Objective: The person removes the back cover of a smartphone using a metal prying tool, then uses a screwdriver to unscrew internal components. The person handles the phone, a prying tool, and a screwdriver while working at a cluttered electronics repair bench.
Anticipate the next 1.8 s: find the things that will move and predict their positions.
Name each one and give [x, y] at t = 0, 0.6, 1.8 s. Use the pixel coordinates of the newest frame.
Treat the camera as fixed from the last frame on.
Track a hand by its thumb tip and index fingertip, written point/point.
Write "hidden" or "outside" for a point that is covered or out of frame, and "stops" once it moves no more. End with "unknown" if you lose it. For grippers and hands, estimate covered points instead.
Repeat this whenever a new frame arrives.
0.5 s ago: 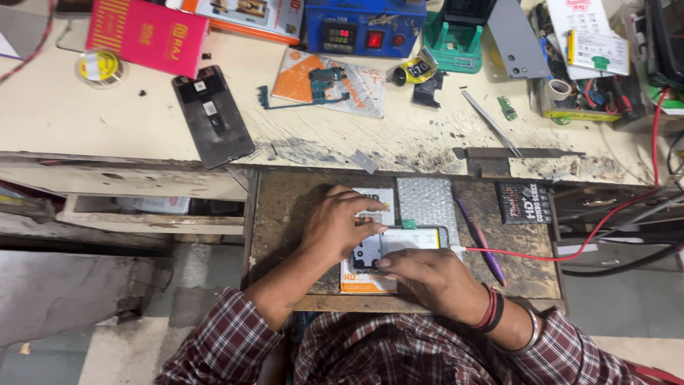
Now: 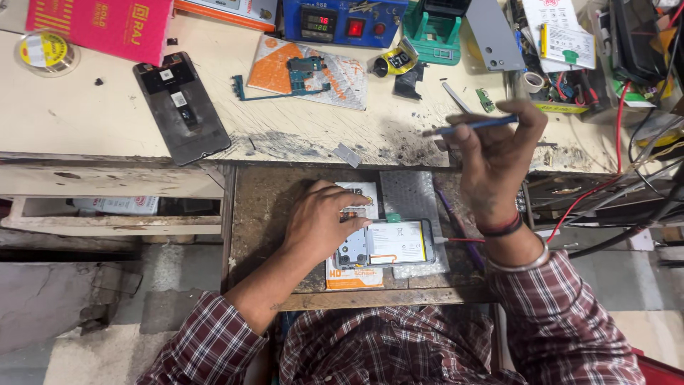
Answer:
blue precision screwdriver: [476, 125] [466, 121] [409, 178]
left hand: [368, 225]/[363, 204] [367, 224]/[364, 205] [360, 205]/[357, 198]
right hand: [460, 127]/[500, 113] [456, 114]/[491, 101] [402, 181]/[427, 159]

